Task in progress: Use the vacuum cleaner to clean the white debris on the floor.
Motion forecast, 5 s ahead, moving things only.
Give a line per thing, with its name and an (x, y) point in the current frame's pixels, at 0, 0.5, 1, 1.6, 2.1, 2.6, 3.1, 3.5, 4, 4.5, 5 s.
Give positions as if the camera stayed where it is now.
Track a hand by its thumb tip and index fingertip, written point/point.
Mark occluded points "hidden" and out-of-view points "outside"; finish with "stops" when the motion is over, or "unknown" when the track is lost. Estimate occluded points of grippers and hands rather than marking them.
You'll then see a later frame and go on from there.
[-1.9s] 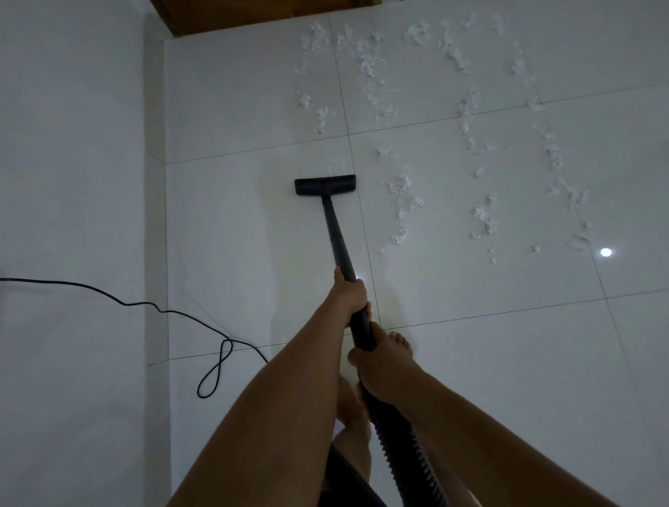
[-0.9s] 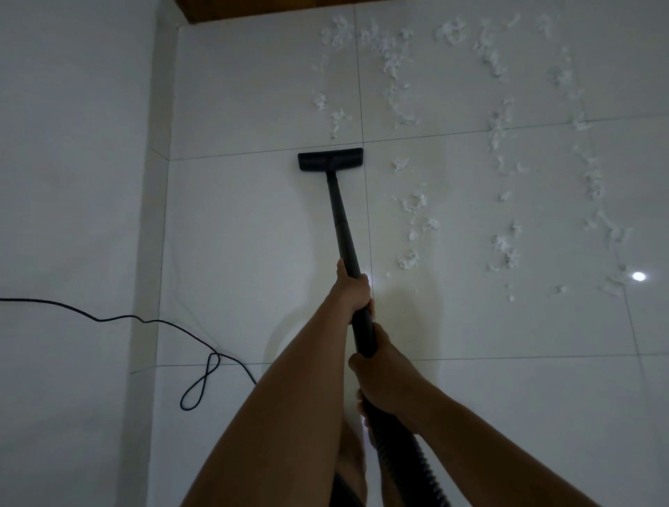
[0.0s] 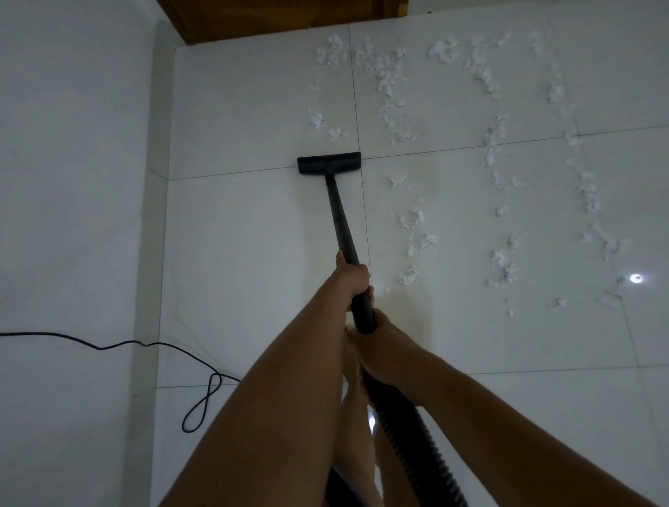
black vacuum wand with floor nozzle and hose: (345, 240) (352, 280) (334, 238) (324, 199) (321, 173) (328, 182) (333, 206) (334, 212) (334, 206) (333, 202) (325, 191)
left hand: (360, 271)/(338, 252) (370, 313)/(354, 288) (350, 272)/(337, 254) (342, 237)/(323, 219) (340, 207)/(317, 191) (340, 203)/(322, 191) (348, 227)/(328, 215) (347, 229)/(328, 217) (349, 227)/(331, 214) (346, 225)/(330, 210) (337, 214)/(321, 200)
right hand: (349, 332)/(358, 312) (368, 402)/(367, 395) (337, 336)/(337, 330) (326, 288)/(335, 248) (324, 251)/(334, 213) (328, 255)/(340, 221) (320, 285)/(342, 245) (327, 294)/(343, 256) (337, 292)/(348, 252) (329, 288)/(339, 245) (316, 272)/(330, 235)

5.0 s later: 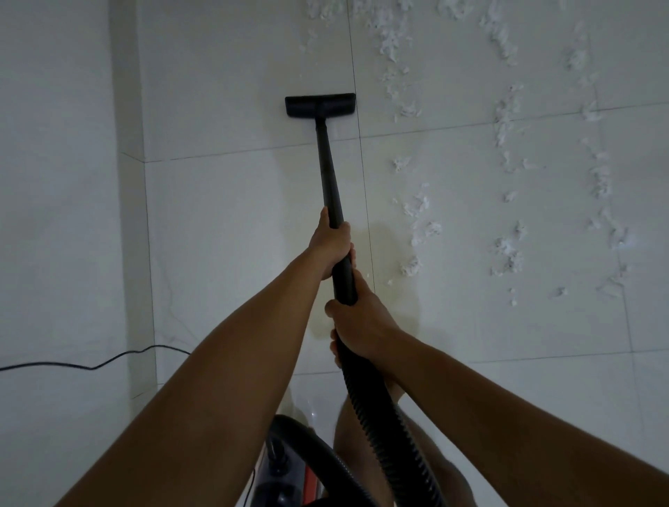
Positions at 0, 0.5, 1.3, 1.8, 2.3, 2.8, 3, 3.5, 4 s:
black vacuum wand with floor nozzle and hose: (333, 206) (331, 190) (335, 197) (294, 121) (291, 68) (305, 29) (306, 29) (305, 65) (301, 57)
left hand: (345, 228)/(326, 208) (342, 212)/(330, 193) (349, 222)/(333, 204) (310, 154)/(297, 139) (310, 108)/(294, 95) (321, 69)/(304, 58) (321, 70)/(305, 57) (326, 107)/(305, 88) (318, 101)/(306, 83)
right hand: (329, 310)/(342, 262) (323, 282)/(335, 242) (335, 286)/(346, 247) (274, 203)/(293, 164) (281, 134)/(299, 111) (297, 99)/(312, 76) (298, 102)/(312, 77) (299, 137)/(313, 104) (282, 124)/(301, 97)

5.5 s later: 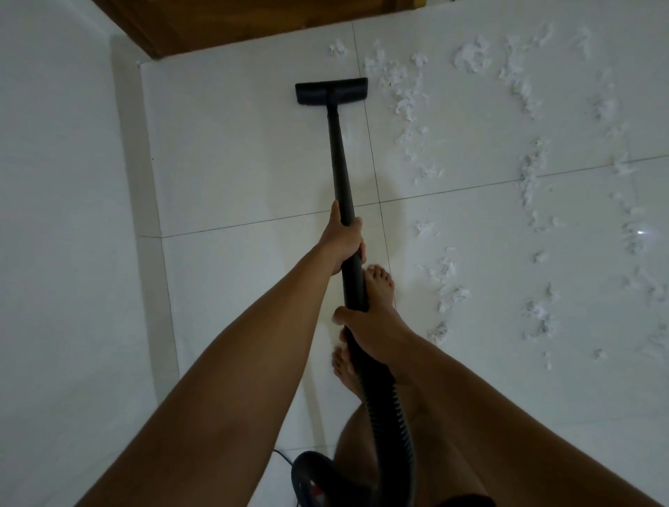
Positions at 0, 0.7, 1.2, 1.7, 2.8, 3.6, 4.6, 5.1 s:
black vacuum wand with floor nozzle and hose: (344, 200) (342, 202) (340, 200) (341, 156) (333, 105) (338, 109) (320, 123) (320, 123)
left hand: (358, 223)/(340, 201) (355, 230)/(336, 206) (352, 228)/(334, 205) (353, 185)/(334, 164) (346, 142)/(326, 122) (351, 151)/(339, 130) (336, 163)/(326, 143) (336, 157)/(319, 138)
right hand: (335, 317)/(343, 272) (337, 319)/(350, 268) (339, 311)/(354, 262) (340, 255)/(348, 218) (325, 201)/(339, 167) (328, 203)/(335, 182) (309, 218)/(318, 178) (316, 224)/(321, 180)

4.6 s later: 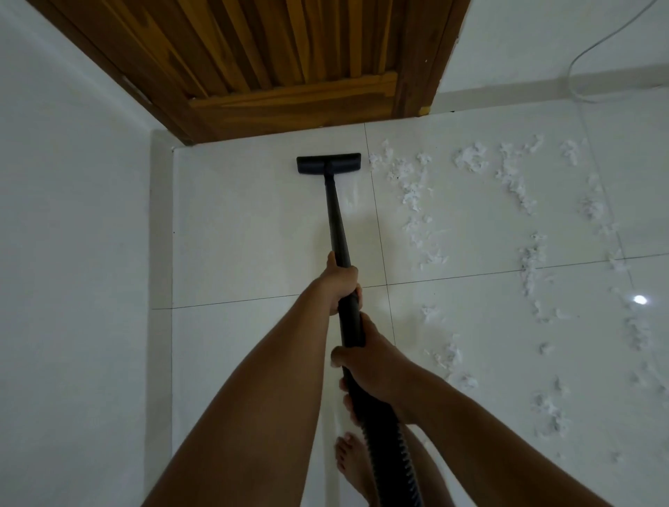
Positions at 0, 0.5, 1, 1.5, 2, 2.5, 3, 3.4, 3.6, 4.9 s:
black vacuum wand with floor nozzle and hose: (341, 251) (340, 246) (346, 353) (365, 425) outside outside outside outside outside outside
left hand: (352, 277)/(343, 255) (352, 270)/(337, 248) (357, 369)/(337, 341) (376, 436)/(353, 404) outside outside outside outside outside outside
right hand: (332, 359)/(339, 312) (336, 355)/(340, 306) (338, 498)/(350, 432) outside outside outside outside outside outside outside

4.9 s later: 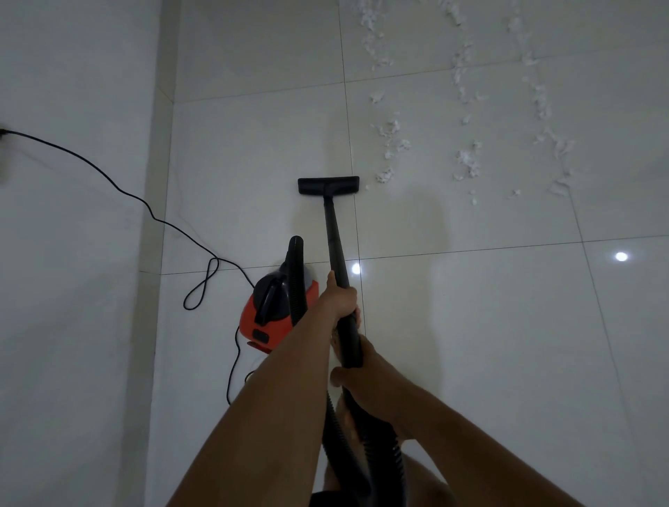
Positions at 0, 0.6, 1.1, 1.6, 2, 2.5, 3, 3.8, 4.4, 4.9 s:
black vacuum wand with floor nozzle and hose: (339, 269) (353, 302) (380, 310) (420, 312) (417, 308) (407, 297) (404, 284) (399, 213) (418, 231) (420, 254)
left hand: (351, 298)/(334, 271) (362, 333)/(352, 305) (388, 333)/(365, 303) (425, 336)/(403, 305) (420, 333)/(396, 300) (410, 322)/(393, 292) (409, 310)/(389, 280) (407, 241)/(388, 220) (421, 256)/(399, 235) (425, 275)/(405, 255)
right hand: (325, 378)/(343, 325) (351, 425)/(356, 365) (382, 435)/(384, 382) (426, 440)/(427, 393) (419, 428)/(423, 374) (401, 414)/(410, 362) (394, 393)/(407, 336) (383, 293)/(400, 260) (419, 319)/(425, 283) (427, 353)/(433, 305)

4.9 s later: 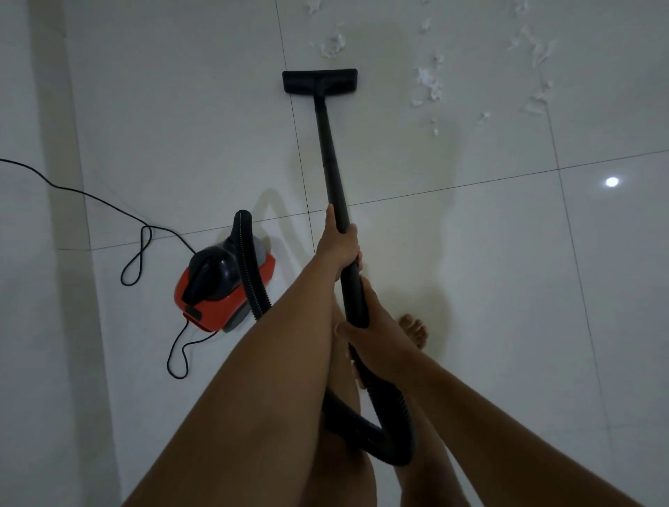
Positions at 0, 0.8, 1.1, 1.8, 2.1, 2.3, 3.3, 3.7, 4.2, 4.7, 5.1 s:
black vacuum wand with floor nozzle and hose: (338, 203) (343, 191) (341, 187) (332, 156) (329, 144) (331, 148) (336, 162) (335, 160) (324, 131) (325, 71) (331, 20)
left hand: (352, 228)/(330, 205) (358, 221)/(335, 199) (358, 220)/(334, 195) (348, 190)/(324, 166) (345, 177)/(324, 155) (347, 180)/(326, 161) (352, 191)/(328, 174) (349, 189)/(327, 172) (340, 163)/(319, 146) (340, 109)/(320, 96) (345, 60)/(325, 50)
right hand: (338, 326)/(350, 267) (338, 319)/(353, 263) (339, 315)/(353, 258) (328, 275)/(340, 225) (321, 244)/(338, 210) (325, 242)/(339, 218) (336, 251)/(345, 232) (335, 251)/(345, 229) (316, 218)/(335, 187) (325, 146)/(336, 124) (336, 90)/(344, 74)

